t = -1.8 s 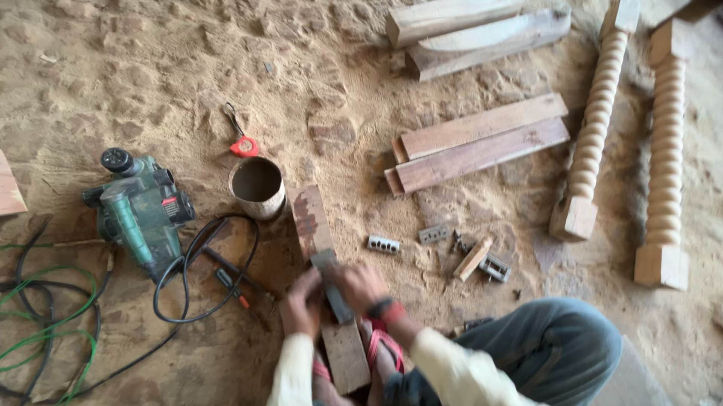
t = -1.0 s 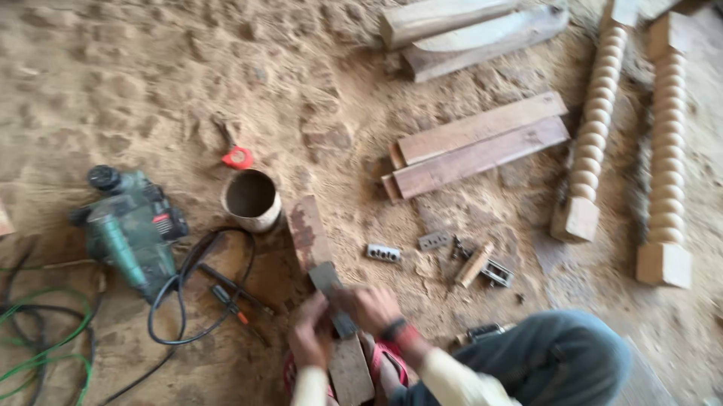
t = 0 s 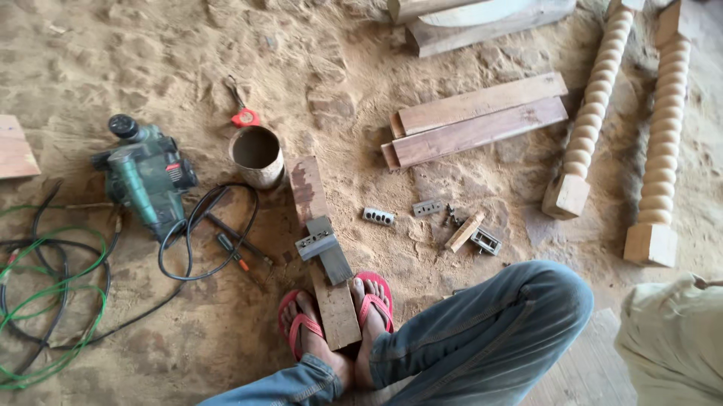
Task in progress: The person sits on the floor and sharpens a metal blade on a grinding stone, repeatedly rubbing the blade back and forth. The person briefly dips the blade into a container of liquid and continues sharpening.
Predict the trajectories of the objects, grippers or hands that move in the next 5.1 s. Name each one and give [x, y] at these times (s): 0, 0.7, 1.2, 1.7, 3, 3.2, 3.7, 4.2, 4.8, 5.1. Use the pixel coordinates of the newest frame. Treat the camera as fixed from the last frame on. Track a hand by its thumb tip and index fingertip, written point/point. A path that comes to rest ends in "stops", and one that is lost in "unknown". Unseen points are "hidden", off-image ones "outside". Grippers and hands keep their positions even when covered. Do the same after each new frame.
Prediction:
metal planer blade: [316, 244] [316, 244] [316, 244] [316, 244] [320, 197] [331, 226] [335, 230] [333, 236] [337, 249] [333, 208]
left hand: [277, 219]/[249, 187] [264, 231]/[240, 198] [262, 263]/[239, 231] [300, 254]/[288, 229] [323, 234]/[326, 219] [329, 255]/[333, 239] [332, 254]/[338, 239] [328, 261]/[331, 247] [327, 274]/[328, 262] [321, 241]/[322, 228]
right hand: [468, 236]/[472, 235] [471, 246]/[477, 235] [470, 249]/[479, 232] [368, 228]/[365, 202] [345, 223]/[338, 217] [350, 245]/[344, 244] [352, 247]/[347, 245] [351, 256]/[341, 251] [354, 272]/[335, 261] [346, 230]/[331, 226]

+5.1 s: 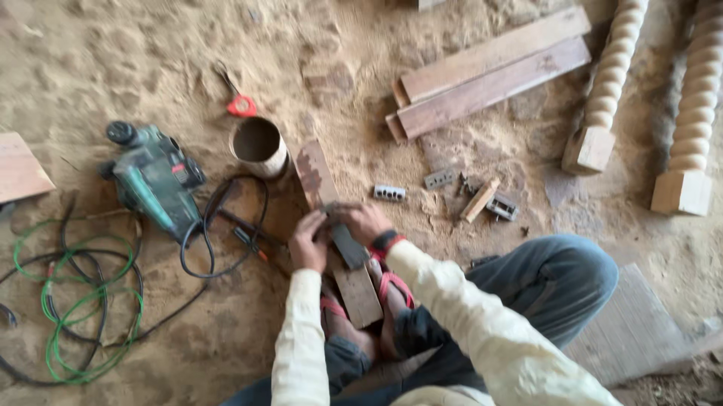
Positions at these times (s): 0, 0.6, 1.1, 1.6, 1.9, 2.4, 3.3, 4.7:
metal planer blade: [331, 214] [335, 236] [337, 241] [333, 235] [323, 203] [323, 211] [341, 237] [333, 256]
left hand: [324, 232]/[323, 219] [327, 254]/[328, 242] [333, 264]/[332, 246] [330, 254]/[330, 239] [323, 230]/[323, 214] [322, 232]/[324, 220] [333, 238]/[334, 228] [327, 268]/[331, 252]
right hand: [348, 221]/[332, 218] [346, 244]/[335, 239] [357, 250]/[342, 242] [345, 246]/[335, 241] [342, 219]/[330, 213] [340, 226]/[330, 219] [351, 236]/[338, 227] [346, 264]/[336, 252]

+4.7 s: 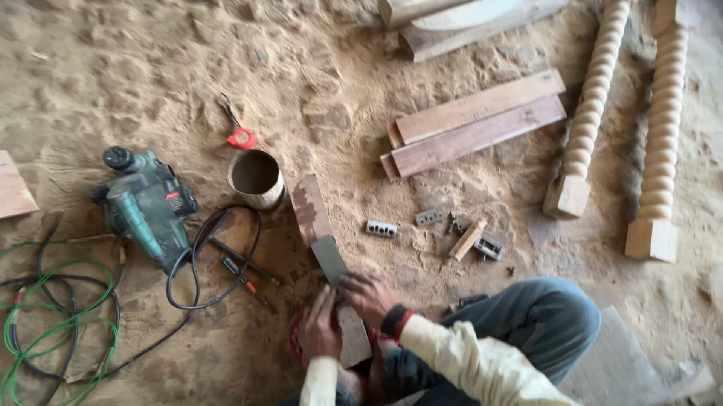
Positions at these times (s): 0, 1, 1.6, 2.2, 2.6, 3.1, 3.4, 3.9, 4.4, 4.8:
metal planer blade: [338, 285] [342, 278] [327, 241] [329, 237] [322, 239] [326, 246] [344, 285] [340, 282] [341, 284] [338, 269]
left hand: [329, 297]/[334, 281] [331, 289]/[332, 273] [318, 257]/[323, 244] [321, 252]/[321, 234] [317, 269]/[318, 243] [320, 264]/[322, 249] [331, 293]/[332, 274] [330, 289]/[331, 273] [331, 292]/[332, 273] [325, 280]/[327, 266]
right hand: [349, 293]/[339, 281] [348, 282]/[337, 270] [343, 248]/[333, 239] [340, 239]/[330, 231] [340, 253]/[329, 241] [338, 257]/[330, 247] [350, 289]/[342, 274] [348, 281]/[333, 271] [349, 281]/[335, 271] [347, 273]/[334, 264]

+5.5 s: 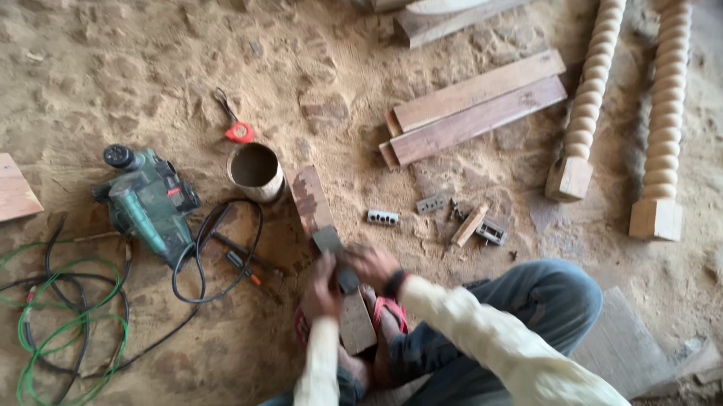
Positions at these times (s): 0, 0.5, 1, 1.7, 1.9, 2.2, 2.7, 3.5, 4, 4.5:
metal planer blade: [338, 257] [339, 261] [321, 236] [320, 238] [323, 246] [340, 277] [341, 272] [331, 259] [332, 262] [340, 266]
left hand: [333, 274]/[331, 253] [335, 278]/[332, 258] [364, 276]/[313, 261] [320, 258]/[308, 238] [316, 260]/[314, 249] [321, 280]/[328, 264] [330, 286]/[335, 270] [319, 274]/[325, 264] [322, 275]/[328, 264] [333, 274]/[333, 261]
right hand: [351, 261]/[337, 249] [349, 266]/[336, 254] [336, 234]/[323, 228] [334, 247]/[328, 237] [332, 256]/[326, 252] [346, 276]/[337, 270] [352, 285]/[342, 273] [342, 274]/[333, 263] [343, 277]/[335, 263] [350, 279]/[338, 265]

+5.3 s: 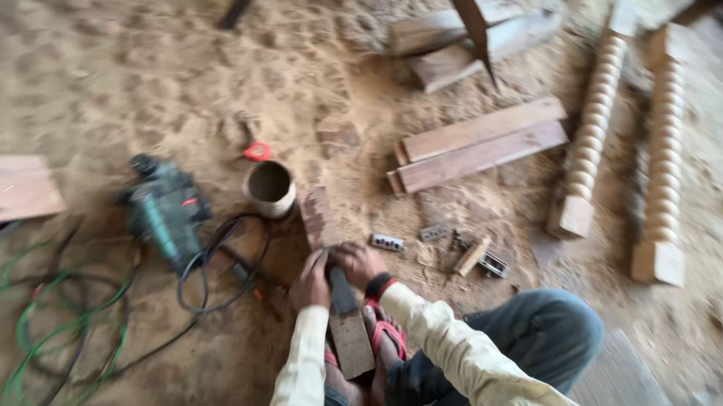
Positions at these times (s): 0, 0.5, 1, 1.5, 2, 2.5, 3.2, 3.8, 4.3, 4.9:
metal planer blade: [332, 255] [326, 246] [328, 242] [333, 244] [328, 235] [323, 239] [334, 268] [334, 292] [331, 290] [331, 286]
left hand: [320, 269]/[324, 255] [319, 261]/[320, 245] [317, 254]/[321, 242] [326, 256]/[329, 246] [320, 246]/[322, 237] [321, 255]/[322, 243] [321, 276]/[323, 262] [326, 298]/[328, 284] [322, 295]/[326, 280] [323, 299]/[322, 282]
right hand: [342, 263]/[333, 254] [337, 254]/[326, 242] [340, 248]/[330, 241] [347, 254]/[337, 246] [340, 246]/[330, 235] [334, 250]/[326, 240] [343, 268]/[331, 263] [347, 292]/[334, 283] [338, 293]/[327, 281] [337, 295]/[327, 280]

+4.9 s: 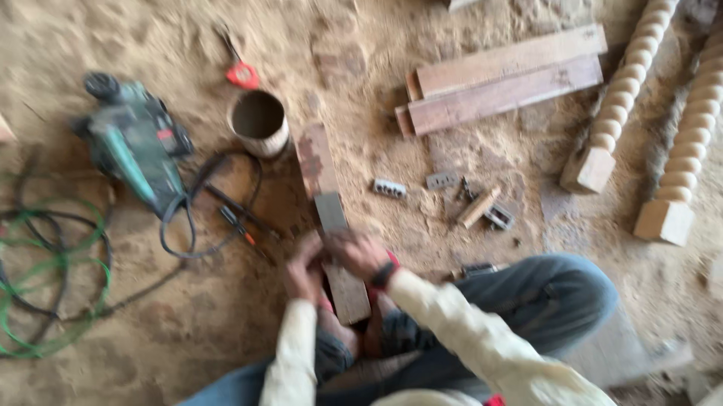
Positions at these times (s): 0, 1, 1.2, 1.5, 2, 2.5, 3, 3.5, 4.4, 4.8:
metal planer blade: [327, 240] [333, 234] [322, 196] [333, 242] [335, 241] [340, 230] [344, 224] [344, 222] [348, 244] [342, 221]
left hand: [318, 251]/[318, 235] [324, 240]/[322, 227] [314, 211]/[312, 201] [327, 247]/[324, 236] [320, 239]/[324, 229] [327, 227]/[332, 218] [331, 228]/[336, 216] [328, 224]/[334, 212] [334, 246]/[343, 229] [329, 223]/[332, 214]
right hand: [333, 252]/[324, 236] [344, 241]/[328, 232] [337, 211]/[321, 201] [342, 255]/[330, 238] [344, 242]/[330, 231] [350, 232]/[337, 222] [353, 232]/[341, 223] [354, 229]/[341, 218] [359, 249]/[349, 234] [351, 231]/[342, 218]

